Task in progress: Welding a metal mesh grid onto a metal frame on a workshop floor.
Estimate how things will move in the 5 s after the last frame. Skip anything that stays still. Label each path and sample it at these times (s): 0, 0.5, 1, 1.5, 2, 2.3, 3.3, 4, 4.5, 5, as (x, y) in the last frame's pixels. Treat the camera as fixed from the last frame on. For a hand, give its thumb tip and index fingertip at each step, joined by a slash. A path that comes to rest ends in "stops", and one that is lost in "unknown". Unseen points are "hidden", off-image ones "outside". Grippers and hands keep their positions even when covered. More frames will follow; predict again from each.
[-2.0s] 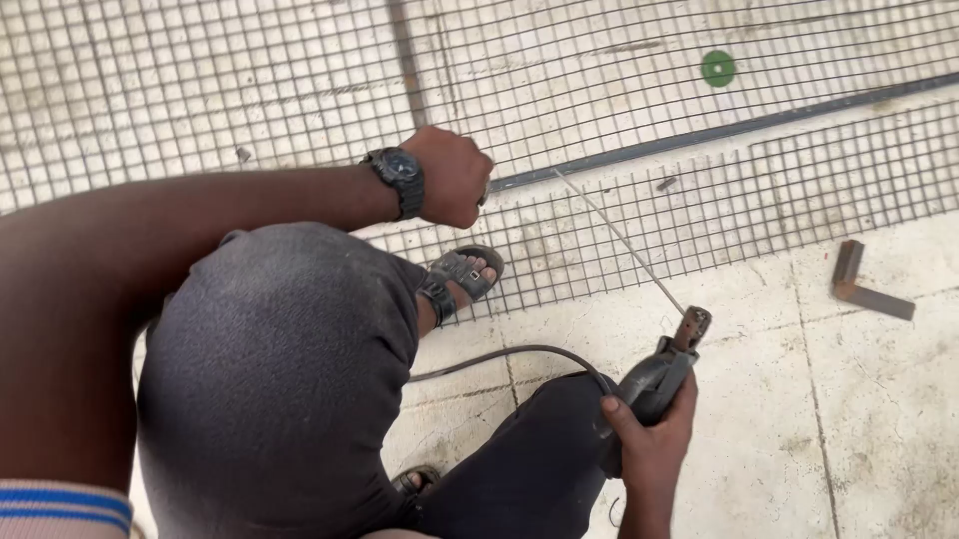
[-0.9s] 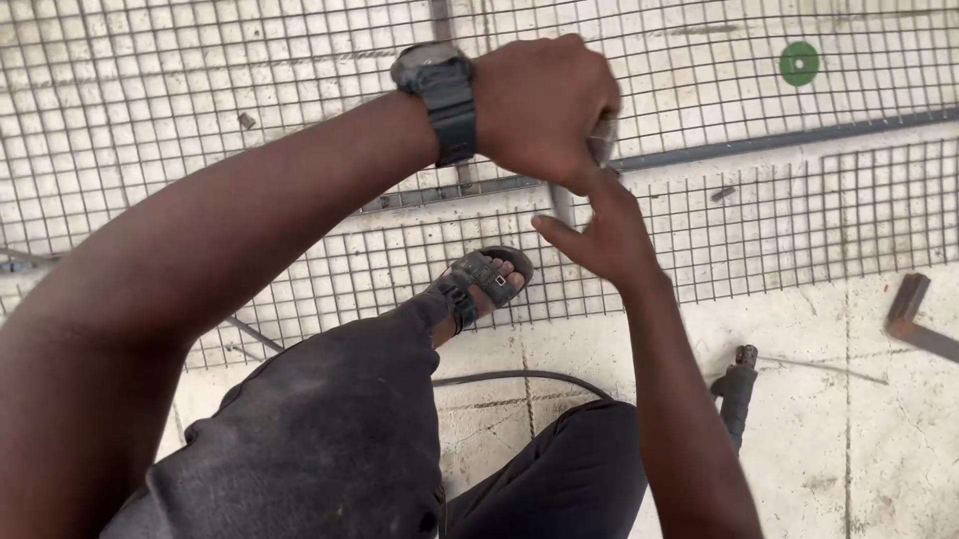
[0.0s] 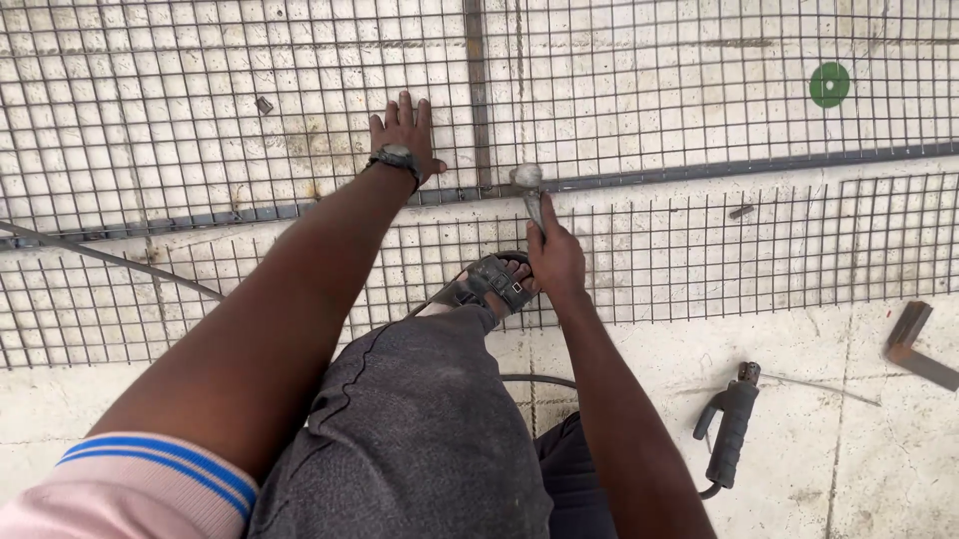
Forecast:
black electrode holder with welding rod: (734, 422) (734, 422) (734, 422) (734, 422) (734, 422) (734, 422) (751, 403) (797, 455) (686, 377) (663, 363)
small metal hammer: (532, 199) (541, 204) (564, 198) (590, 186) (595, 212) (599, 195) (623, 169) (605, 162) hidden hidden
left hand: (447, 169)/(422, 99) (446, 170)/(421, 104) (444, 171)/(419, 105) (433, 170)/(408, 103) (486, 151)/(448, 110) (596, 225)/(612, 170) (611, 157)/(607, 128) (642, 154)/(625, 141) stops
right hand: (535, 211)/(553, 179) (546, 217)/(562, 190) (566, 218)/(586, 190) (587, 214)/(610, 188) (575, 238)/(593, 230) (575, 223)/(595, 224) (713, 411)/(754, 403) (804, 472)/(843, 439) (615, 394)/(710, 332) (602, 380)/(690, 322)

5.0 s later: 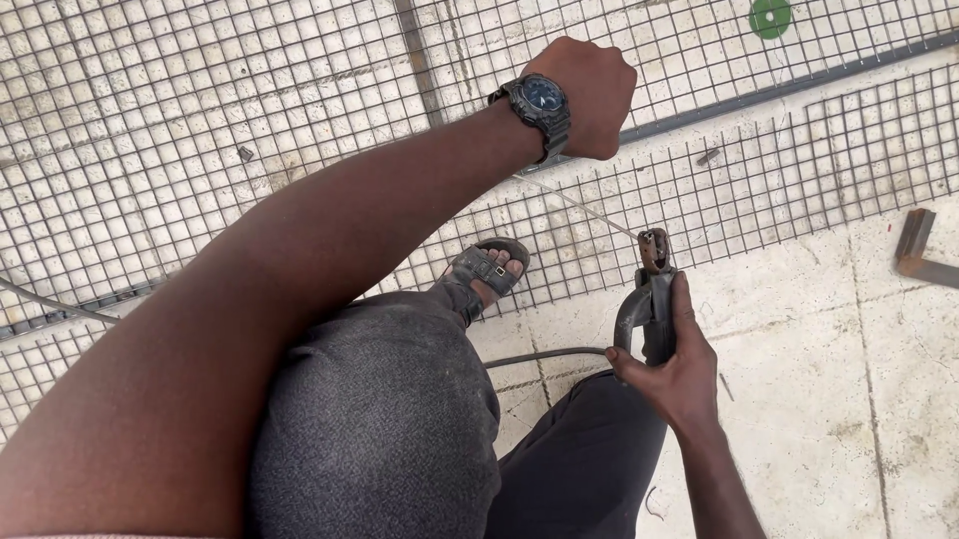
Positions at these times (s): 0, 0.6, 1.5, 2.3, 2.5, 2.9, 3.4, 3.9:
black electrode holder with welding rod: (655, 317) (625, 317) (690, 298) (700, 327) (669, 329) (658, 321) (663, 315) (682, 303)
left hand: (587, 124)/(580, 115) (590, 114)/(581, 112) (595, 117)/(585, 105) (586, 107)/(580, 97) stops
right hand: (610, 351)/(684, 276) (584, 382)/(641, 285) (665, 324)/(726, 258) (663, 370)/(736, 291) (625, 373)/(698, 290) (613, 363)/(681, 283) (616, 362)/(687, 276) (654, 330)/(714, 265)

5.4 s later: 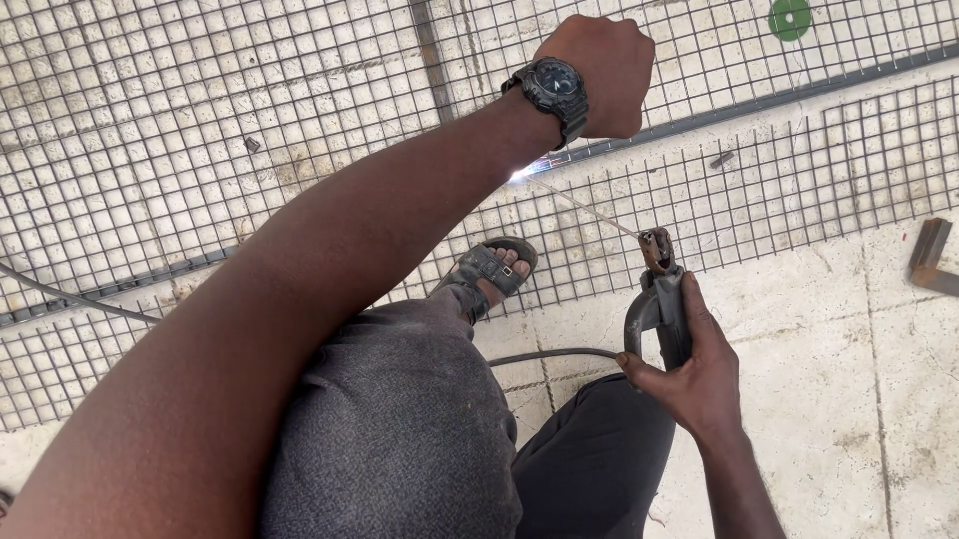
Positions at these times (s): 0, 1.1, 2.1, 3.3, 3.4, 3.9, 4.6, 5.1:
black electrode holder with welding rod: (665, 316) (726, 369) (763, 451) (728, 402) (718, 384) (696, 343) (690, 335) (729, 341)
small metal hammer: (560, 150) (564, 147) (657, 156) hidden hidden hidden hidden hidden
left hand: (608, 97)/(596, 93) (610, 107)/(595, 100) (661, 146)/(650, 110) (689, 137)/(681, 124) (688, 139)/(684, 124) (665, 152)/(657, 145) stops
right hand: (618, 360)/(690, 276) (668, 405)/(757, 331) (690, 459)/(809, 429) (665, 432)/(772, 380) (658, 420)/(762, 358) (639, 379)/(730, 309) (637, 371)/(724, 300) (691, 361)/(760, 304)

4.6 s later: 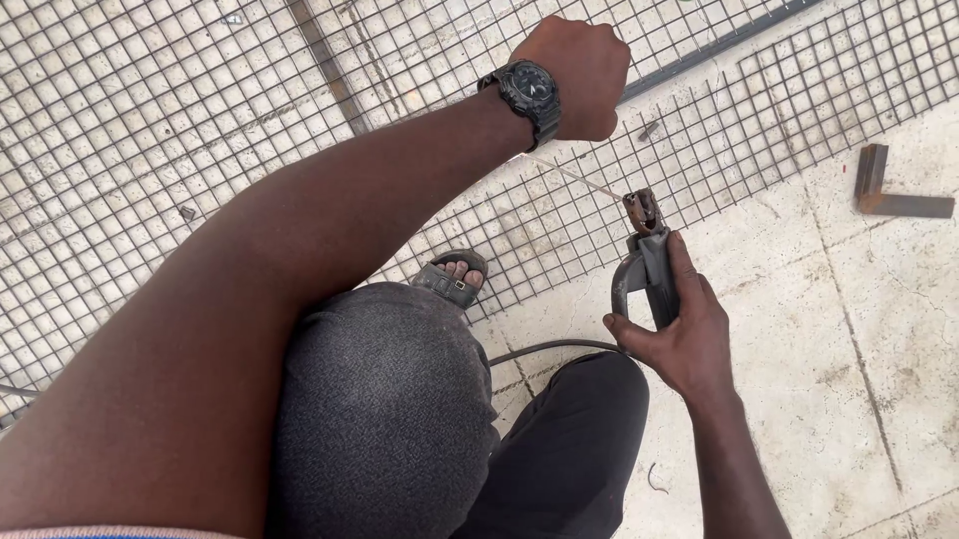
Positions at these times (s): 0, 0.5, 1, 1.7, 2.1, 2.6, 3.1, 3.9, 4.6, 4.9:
black electrode holder with welding rod: (652, 275) (694, 273) (694, 265) (728, 324) (759, 341) (826, 463) outside outside (865, 531) (866, 495)
small metal hammer: hidden hidden hidden hidden hidden (499, 216) (458, 281) (437, 254) (519, 160) (540, 141)
left hand: (583, 99)/(575, 96) (587, 104)/(574, 97) (587, 102)/(579, 92) (592, 90)/(583, 83) (588, 92)/(576, 85) (500, 218)/(487, 187) (454, 294)/(447, 260) (410, 282)/(412, 248) (497, 180)/(478, 162) (517, 158)/(497, 143)
right hand: (608, 322)/(678, 233) (659, 300)/(719, 229) (659, 295)/(717, 221) (674, 365)/(760, 285) (690, 364)/(802, 305) (731, 445)/(915, 450) outside outside (768, 533)/outside (771, 500)/outside

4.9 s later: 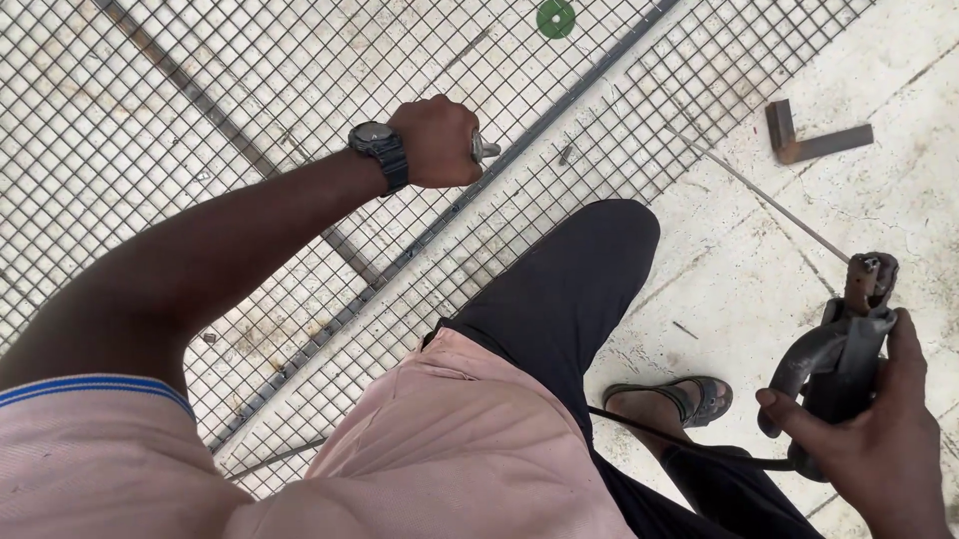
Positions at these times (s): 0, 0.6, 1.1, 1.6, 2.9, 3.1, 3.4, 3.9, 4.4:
black electrode holder with welding rod: (842, 368) (775, 289) (750, 284) (690, 138) (672, 130) (675, 130) (671, 135) (706, 133) (736, 224)
small metal hammer: (481, 147) (515, 76) (513, 48) (540, 57) (532, 50) (531, 47) (531, 49) (530, 46) (508, 101)
left hand: (466, 165)/(447, 158) (497, 87)/(476, 84) (515, 46)/(491, 47) (530, 67)/(506, 68) (532, 65)/(507, 55) (534, 63)/(506, 55) (534, 62)/(508, 55) (521, 51)/(500, 61) (509, 118)/(482, 118)
right hand: (764, 398)/(914, 320) (709, 349)/(824, 261) (703, 327)/(787, 251) (647, 217)/(703, 129) (638, 204)/(676, 121) (639, 202)/(679, 122) (637, 206)/(676, 128) (668, 214)/(707, 119) (663, 271)/(754, 220)

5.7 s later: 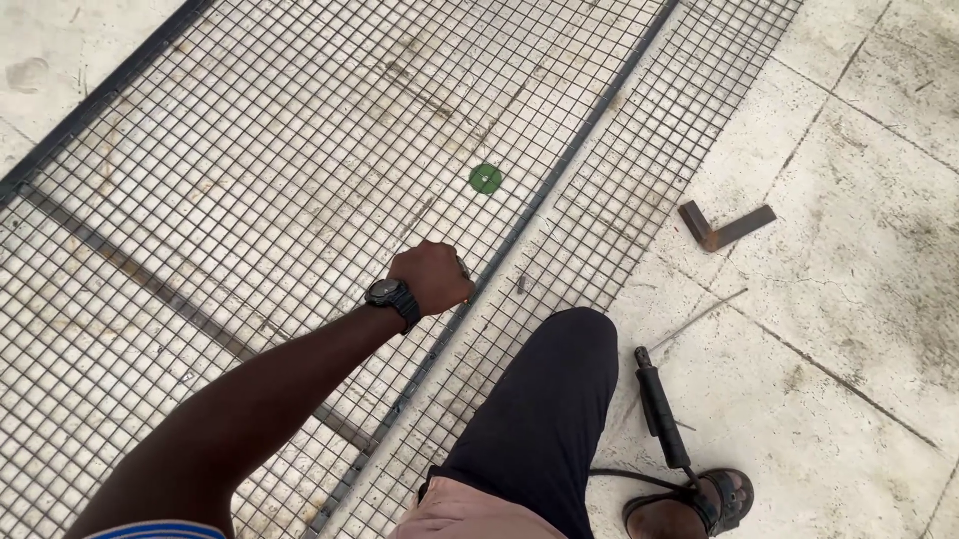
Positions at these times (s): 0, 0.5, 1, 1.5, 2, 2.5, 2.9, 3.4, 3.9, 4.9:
black electrode holder with welding rod: (659, 407) (659, 407) (659, 407) (657, 398) (717, 345) (728, 357) (619, 373) (586, 377) (563, 383) (565, 382)
small metal hammer: (465, 273) (461, 262) (466, 271) (452, 277) (458, 250) (486, 244) (486, 237) (485, 231) (495, 237) (494, 234)
left hand: (459, 284)/(442, 292) (455, 278)/(441, 282) (463, 283)/(445, 288) (455, 283)/(424, 286) (478, 261)/(444, 255) (485, 247)/(477, 245) (478, 244)/(467, 252) (476, 244)/(464, 251) (483, 245)/(472, 251) (486, 246)/(476, 250)

